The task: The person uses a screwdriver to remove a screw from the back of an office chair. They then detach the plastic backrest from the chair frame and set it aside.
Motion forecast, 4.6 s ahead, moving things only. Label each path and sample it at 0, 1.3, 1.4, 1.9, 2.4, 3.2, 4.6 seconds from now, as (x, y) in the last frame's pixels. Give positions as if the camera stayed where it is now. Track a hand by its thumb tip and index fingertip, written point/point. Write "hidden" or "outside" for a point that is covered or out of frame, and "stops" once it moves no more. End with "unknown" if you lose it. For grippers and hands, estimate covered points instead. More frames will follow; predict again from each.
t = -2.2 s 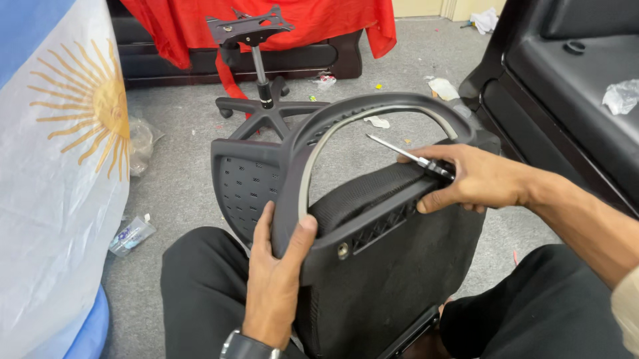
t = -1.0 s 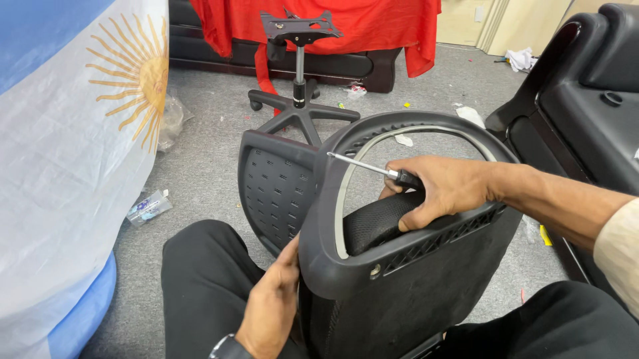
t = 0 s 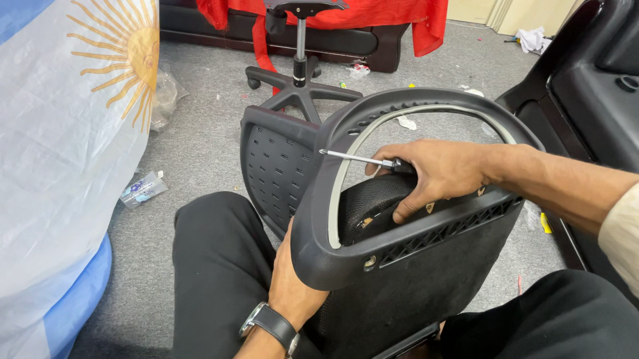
black office chair seat with backrest and armrests: (384, 224) (370, 205) (382, 205) (442, 200) (441, 193) (436, 202) (475, 212)
black-handled screwdriver: (382, 163) (454, 140) (471, 145) (607, 171) outside outside (522, 250)
left hand: (346, 244)/(324, 204) (399, 214)/(362, 166) (412, 216)/(377, 163) (484, 230)/(462, 169) (503, 231)/(484, 172) (538, 237)/(522, 199) (505, 317)/(495, 228)
right hand: (397, 221)/(373, 176) (436, 191)/(424, 163) (458, 191)/(452, 173) (571, 193)/(556, 191) (633, 250)/(597, 259) (593, 184)/(585, 187) (516, 323)/(521, 227)

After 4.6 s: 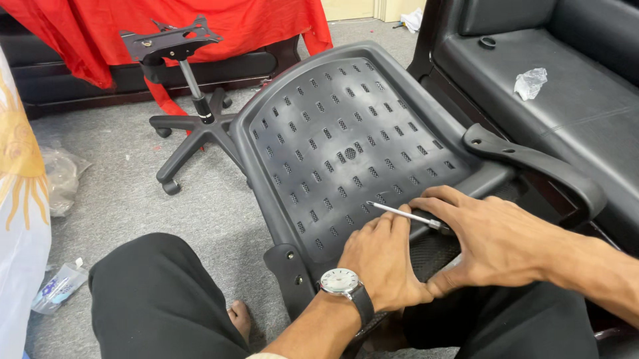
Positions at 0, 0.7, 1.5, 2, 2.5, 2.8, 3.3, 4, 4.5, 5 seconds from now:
black office chair seat with backrest and armrests: (379, 199) (382, 208) (402, 215) (411, 213) (380, 212) (344, 208) (352, 209) (340, 215) (347, 207) (363, 218)
black-handled screwdriver: (425, 221) (452, 221) (484, 226) (500, 229) (466, 234) (427, 236) (457, 240) (459, 213) (461, 214) (450, 245)
left hand: (430, 287)/(400, 207) (289, 235)/(315, 255) (321, 256)/(333, 265) (321, 229)/(329, 245) (284, 216)/(289, 237) (248, 195)/(248, 217) (304, 195)/(240, 236) (364, 358)/(291, 214) outside/(386, 214) (391, 358)/(420, 236)
right hand: (437, 291)/(421, 199) (478, 270)/(437, 199) (502, 275)/(461, 199) (515, 268)/(474, 198) (479, 273)/(449, 203) (427, 276)/(413, 206) (444, 275)/(438, 210) (454, 254)/(446, 195) (456, 255)/(450, 197) (467, 291)/(434, 213)

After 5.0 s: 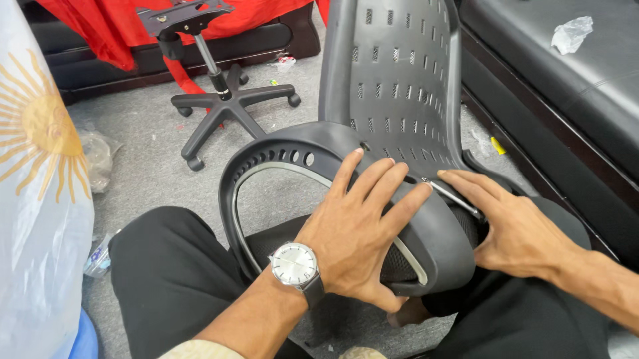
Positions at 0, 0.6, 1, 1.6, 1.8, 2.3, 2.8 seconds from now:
black office chair seat with backrest and armrests: (369, 175) (384, 168) (380, 172) (357, 171) (354, 163) (376, 146) (374, 131)
black-handled screwdriver: (461, 202) (478, 213) (467, 214) (446, 200) (445, 187) (459, 176) (451, 152)
left hand: (392, 303)/(422, 184) (291, 146)/(282, 164) (297, 119)/(303, 136) (286, 129)/(291, 144) (286, 121)/(294, 134) (397, 205)/(349, 169) (368, 246)/(344, 164)
right hand: (478, 248)/(445, 170) (479, 263)/(454, 178) (478, 263)/(447, 184) (463, 241)/(431, 175) (457, 224)/(431, 169) (450, 229)/(440, 159) (441, 210)/(440, 140)

